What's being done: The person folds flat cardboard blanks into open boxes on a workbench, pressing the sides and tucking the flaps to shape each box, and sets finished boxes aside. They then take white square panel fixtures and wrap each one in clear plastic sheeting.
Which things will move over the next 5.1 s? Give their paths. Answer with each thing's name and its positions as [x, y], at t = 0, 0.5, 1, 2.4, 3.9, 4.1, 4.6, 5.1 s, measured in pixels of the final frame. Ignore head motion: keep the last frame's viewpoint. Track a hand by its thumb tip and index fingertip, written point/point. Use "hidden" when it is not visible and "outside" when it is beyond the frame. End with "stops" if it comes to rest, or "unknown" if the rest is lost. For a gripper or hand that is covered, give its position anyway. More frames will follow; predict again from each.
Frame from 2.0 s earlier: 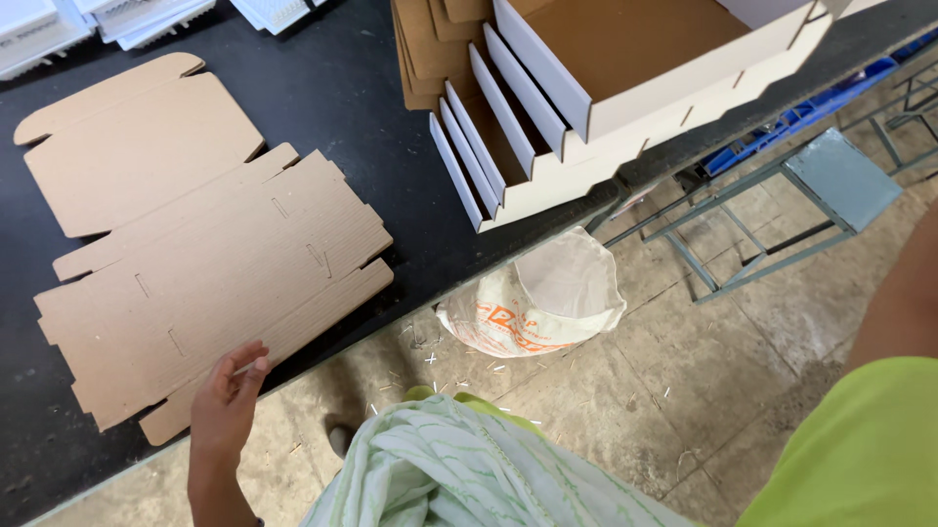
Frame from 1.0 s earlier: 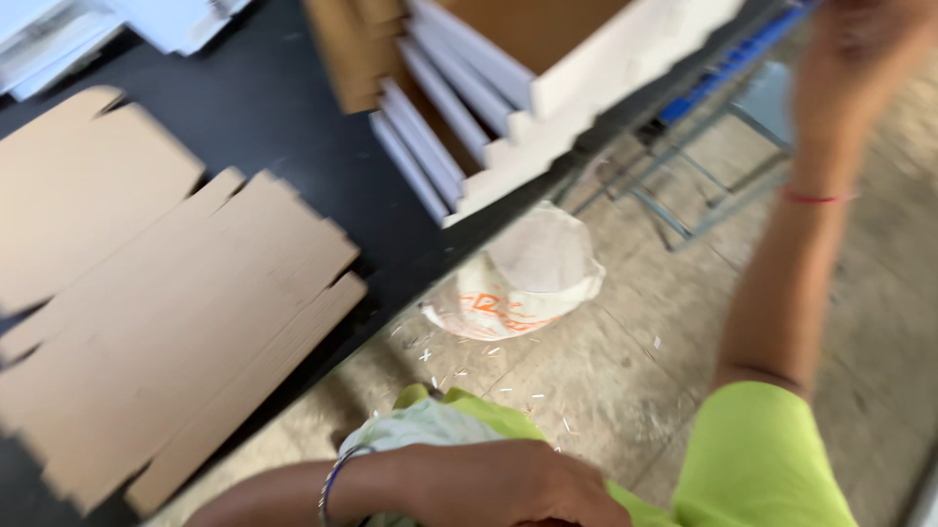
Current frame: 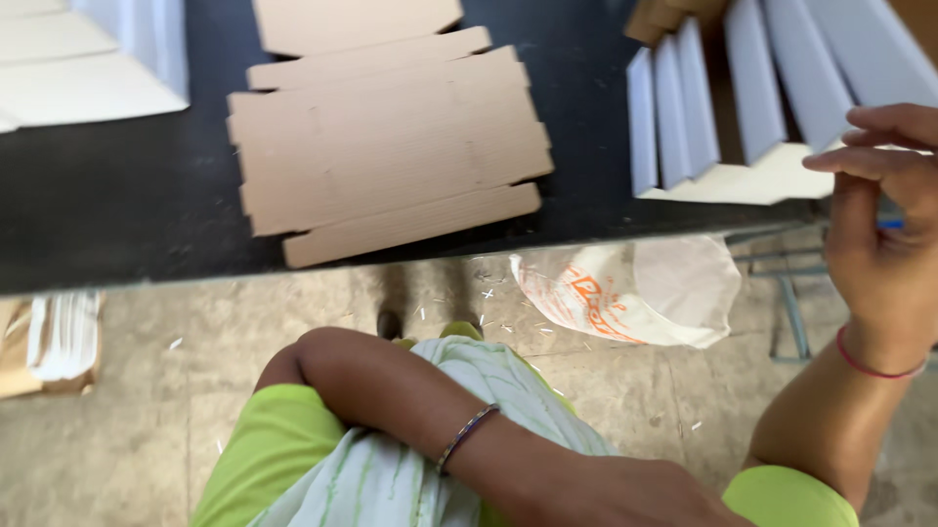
brown and white cardboard box blank: [384, 117] [384, 117] [384, 117] [385, 107] [391, 155] [390, 142] [395, 148] [386, 152]
left hand: outside [613, 472]/[661, 424] [289, 245]/[295, 236] [282, 214]/[275, 191] [350, 106]/[287, 94] [318, 94]/[297, 86] [380, 138]/[359, 101] [342, 67]/[346, 85]
right hand: [865, 187]/[824, 182] [573, 159]/[557, 152] [524, 229]/[540, 232] [568, 194]/[565, 175] [438, 96]/[471, 76] [456, 81]/[465, 75] [433, 130]/[458, 98] [428, 70]/[432, 85]

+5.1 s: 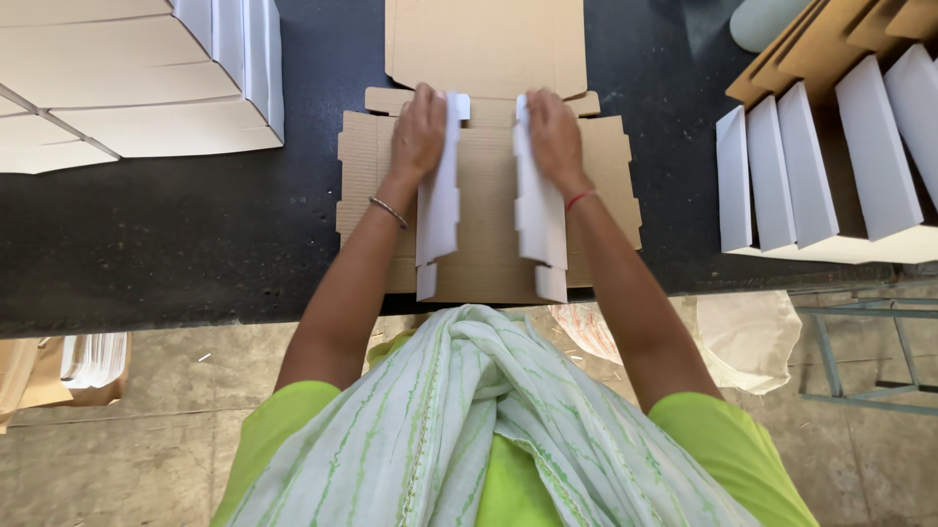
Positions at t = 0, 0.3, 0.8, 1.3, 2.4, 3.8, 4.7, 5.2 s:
brown and white cardboard box blank: [488, 161] [490, 171] [492, 194] [494, 190] [502, 158] [509, 176] [549, 148] [551, 146]
left hand: [447, 78]/[442, 95] [412, 51]/[436, 94] [431, 305]/[415, 278] [461, 290]/[460, 253] [394, 49]/[439, 74] [438, 145]/[396, 97] [538, 218]/[528, 189] [546, 211]/[514, 201]
right hand: [527, 86]/[522, 100] [585, 42]/[542, 102] [612, 297]/[591, 285] [489, 328]/[488, 300] [516, 261]/[503, 254] [483, 275]/[500, 270] [551, 224]/[558, 213] [540, 217]/[554, 215]

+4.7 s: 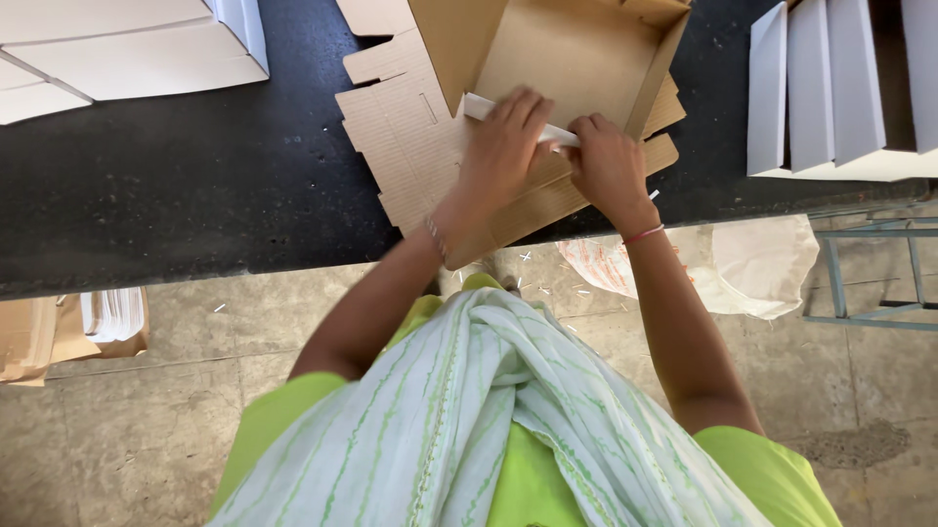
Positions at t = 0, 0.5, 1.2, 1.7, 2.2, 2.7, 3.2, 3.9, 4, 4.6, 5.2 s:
brown and white cardboard box blank: [564, 62] [573, 54] [521, 78] [527, 86] [550, 66] [540, 53] [542, 48] [524, 65] [524, 68] [465, 109] [79, 230]
brown and white cardboard box blank: [418, 132] [418, 132] [418, 132] [418, 132] [418, 132] [418, 132] [418, 132] [418, 132] [418, 132] [418, 132] [471, 100]
left hand: [553, 141]/[542, 109] [560, 133]/[526, 125] [410, 63]/[407, 22] [435, 122]/[441, 116] [554, 196]/[518, 153] [523, 148]/[515, 131] [524, 136]/[533, 101] [543, 146]/[517, 140] [544, 140]/[519, 140] [485, 190]/[488, 181] [208, 249]/[176, 216]
right hand: [565, 148]/[573, 135] [553, 141]/[568, 137] [628, 128]/[597, 84] [592, 178]/[597, 154] [618, 145]/[602, 127] [611, 126]/[592, 110] [604, 113]/[587, 71] [543, 156]/[555, 130] [541, 150]/[554, 129] [518, 182]/[517, 161] [453, 246]/[442, 243]

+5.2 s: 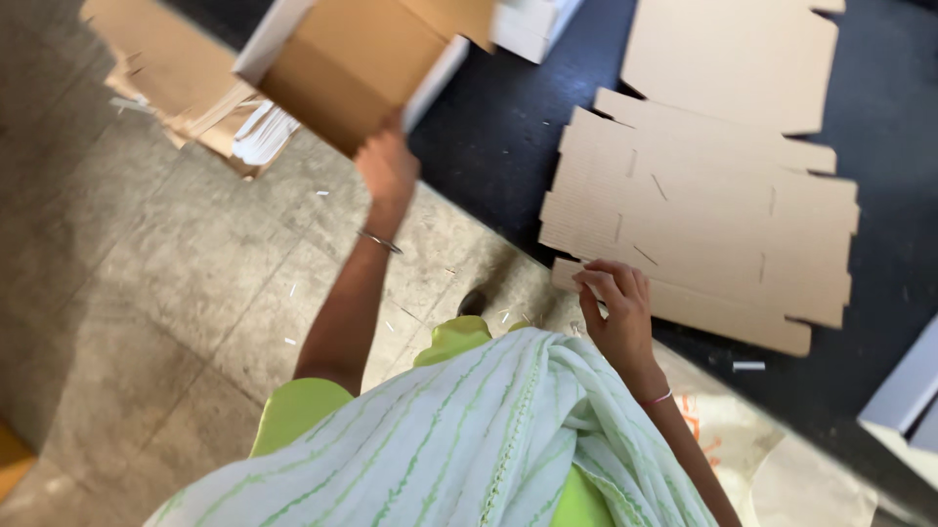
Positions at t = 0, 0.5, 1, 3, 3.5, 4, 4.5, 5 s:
brown and white cardboard box blank: [359, 62] [331, 20] stops
brown and white cardboard box blank: [703, 190] [678, 204] [651, 210] [661, 150] [645, 158] [679, 184] [688, 180] [677, 189]
left hand: [396, 143]/[400, 105] [513, 137]/[496, 96] [551, 190]/[548, 142] unknown
right hand: [583, 288]/[578, 278] [768, 330]/[768, 319] [781, 432]/[767, 426] [764, 313]/[781, 316] [796, 317]/[816, 322] [793, 341]/[800, 325] [696, 291]/[739, 267] [659, 279]/[671, 260]

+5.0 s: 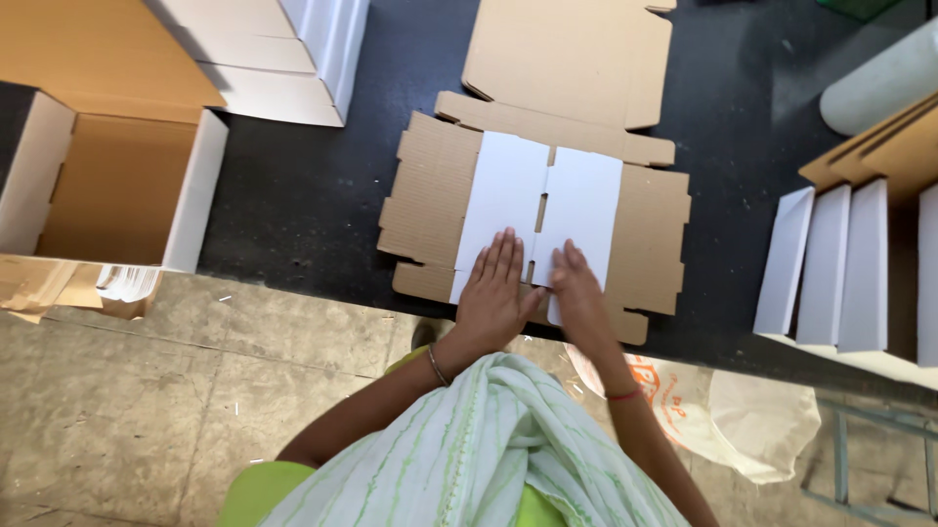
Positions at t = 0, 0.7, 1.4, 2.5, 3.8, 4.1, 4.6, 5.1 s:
brown and white cardboard box blank: [545, 176] [556, 167] [578, 198] [541, 189] [530, 216] [532, 214] [552, 196] [552, 191]
left hand: [537, 288]/[516, 238] [530, 233]/[518, 184] [516, 149]/[501, 135] [531, 134]/[518, 142] [448, 319]/[478, 286] [463, 298]/[473, 257] [392, 165]/[414, 145] [475, 63]/[513, 91]
right hand: [555, 273]/[560, 248] [553, 232]/[579, 195] [645, 195]/[647, 179] [571, 166]/[582, 168] [516, 377]/[523, 352] [505, 360]/[507, 323] [562, 295]/[555, 287] [558, 295]/[551, 286]

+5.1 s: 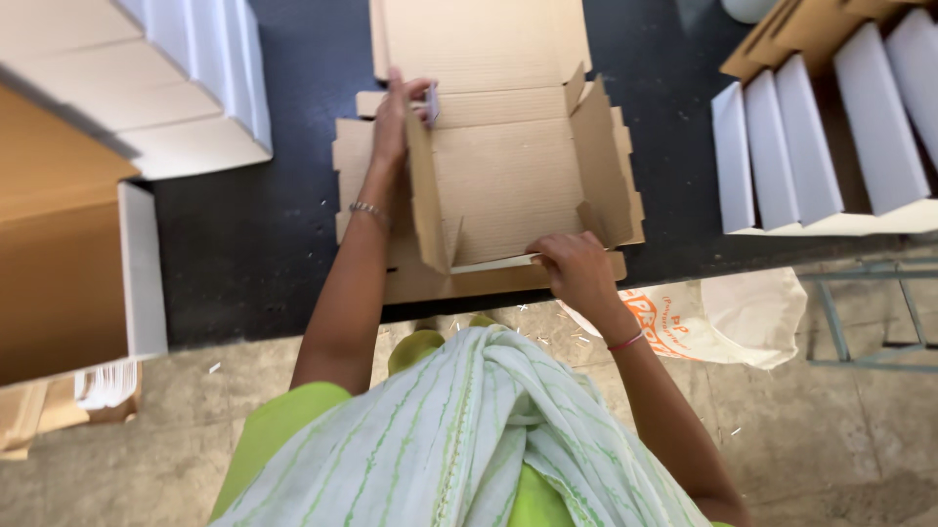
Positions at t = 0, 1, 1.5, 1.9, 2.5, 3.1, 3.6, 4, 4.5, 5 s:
brown and white cardboard box blank: [506, 161] [514, 173] [513, 178] [520, 154] [547, 137] [547, 134] [481, 150] [512, 158] [506, 159] [502, 157]
left hand: [392, 58]/[437, 75] [442, 157]/[412, 131] [439, 161]/[410, 131] [443, 160]/[398, 142] [535, 202]/[513, 187] [492, 180]/[494, 172] [484, 226]/[481, 206] [481, 237]/[477, 217] [521, 256]/[503, 249] [506, 237]/[497, 227]
right hand: [542, 258]/[532, 252] [526, 270]/[491, 263] [521, 269]/[509, 266] [486, 244]/[487, 217] [541, 210]/[552, 201] [517, 218]/[519, 199] [605, 162]/[593, 146] [608, 218]/[600, 197] [597, 214]/[587, 209] [584, 208]/[568, 207]

